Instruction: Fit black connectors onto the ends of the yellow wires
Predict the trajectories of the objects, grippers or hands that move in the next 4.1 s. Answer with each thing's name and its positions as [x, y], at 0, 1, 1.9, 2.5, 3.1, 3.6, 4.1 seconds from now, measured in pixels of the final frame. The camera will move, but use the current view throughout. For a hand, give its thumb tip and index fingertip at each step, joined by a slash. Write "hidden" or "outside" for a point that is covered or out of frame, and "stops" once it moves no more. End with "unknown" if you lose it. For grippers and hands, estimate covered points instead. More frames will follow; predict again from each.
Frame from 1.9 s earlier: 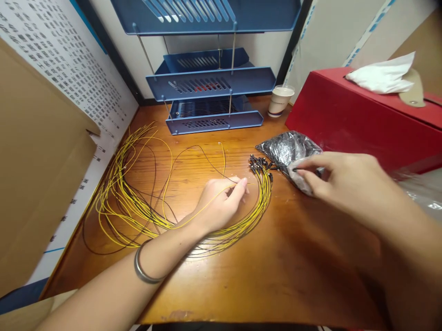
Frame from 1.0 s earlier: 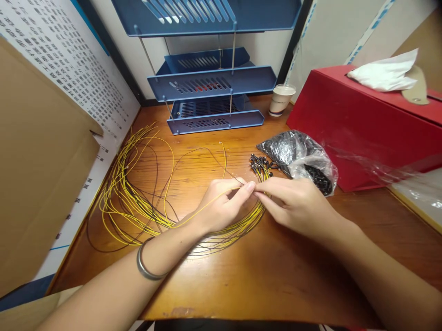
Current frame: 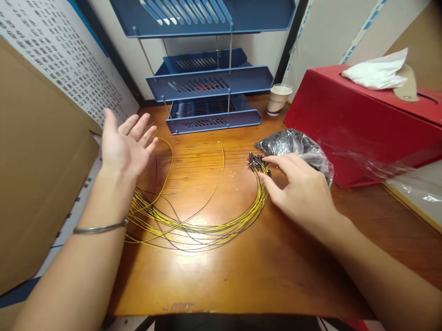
yellow wire: hidden hidden [143, 181] [135, 182] [211, 177] [260, 174] [247, 180]
left hand: [113, 112]/[146, 118] [210, 174]/[211, 170] [146, 166]/[147, 165] [163, 122]/[163, 123] [280, 178]/[279, 177] [299, 206]/[302, 236] [174, 107]/[190, 116]
right hand: [265, 174]/[263, 162] [260, 178]/[261, 172] [257, 179]/[258, 175] [243, 194]/[239, 179] [246, 194]/[246, 211] [298, 157]/[278, 170] [377, 157]/[387, 219]

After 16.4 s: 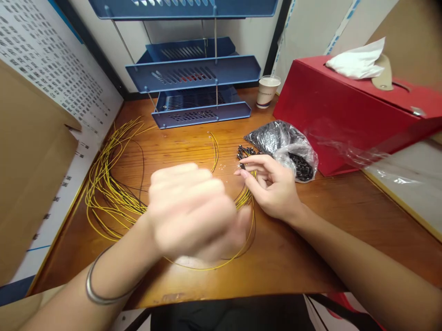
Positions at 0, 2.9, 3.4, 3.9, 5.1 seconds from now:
yellow wire: [231, 260] [232, 261] [233, 261] [233, 263] [222, 250]
black connector: [242, 166] [235, 176] [232, 174] [233, 173] [229, 186]
left hand: [246, 208]/[219, 225] [228, 181]/[227, 182] [225, 182]/[226, 182] [224, 180]/[222, 180] [215, 155]/[204, 183]
right hand: [243, 174]/[241, 164] [255, 165]/[262, 186] [237, 180]/[223, 174] [235, 177]/[229, 172] [223, 191]/[227, 185]

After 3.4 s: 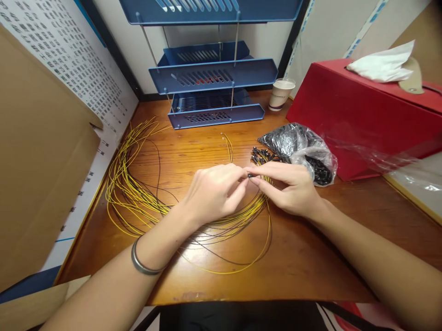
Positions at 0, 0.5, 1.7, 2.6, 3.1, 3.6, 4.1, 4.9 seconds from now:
yellow wire: [254, 262] [252, 264] [245, 251] [222, 217] [224, 218] [258, 167] [271, 169] [252, 167]
black connector: [251, 175] [250, 174] [249, 187] [221, 243] [220, 240] [250, 185] [252, 195] [248, 193]
left hand: [244, 182]/[243, 182] [241, 180]/[238, 180] [238, 155]/[224, 183] [230, 158]/[220, 189] [243, 169]/[230, 197] [258, 185]/[247, 199] [259, 200]/[243, 210] [253, 197]/[240, 208]
right hand: [255, 181]/[242, 174] [253, 178]/[246, 173] [243, 191]/[246, 185] [215, 243]/[223, 236] [218, 230]/[222, 234] [250, 177]/[248, 181] [276, 151]/[277, 159] [241, 183]/[251, 192]

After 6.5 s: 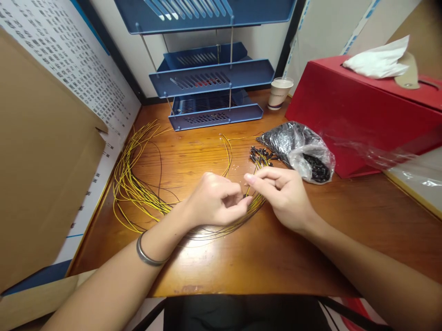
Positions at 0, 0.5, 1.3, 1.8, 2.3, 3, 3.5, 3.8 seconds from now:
yellow wire: [257, 164] [276, 161] [278, 159] [291, 165] [298, 166] [308, 181] [313, 188] [314, 191]
black connector: [246, 196] [246, 194] [244, 192] [242, 179] [244, 171] [242, 170] [241, 173] [243, 174]
left hand: [249, 199]/[232, 209] [250, 200]/[234, 209] [249, 199]/[232, 205] [248, 183]/[237, 187] [241, 176]/[244, 171] [241, 175]/[242, 169] [241, 176]/[242, 173] [243, 179]/[243, 175]
right hand: [245, 178]/[252, 193] [263, 164]/[269, 182] [258, 168]/[258, 179] [250, 178]/[252, 188] [253, 174]/[254, 185] [248, 177]/[244, 167] [252, 173]/[249, 171] [250, 174]/[250, 179]

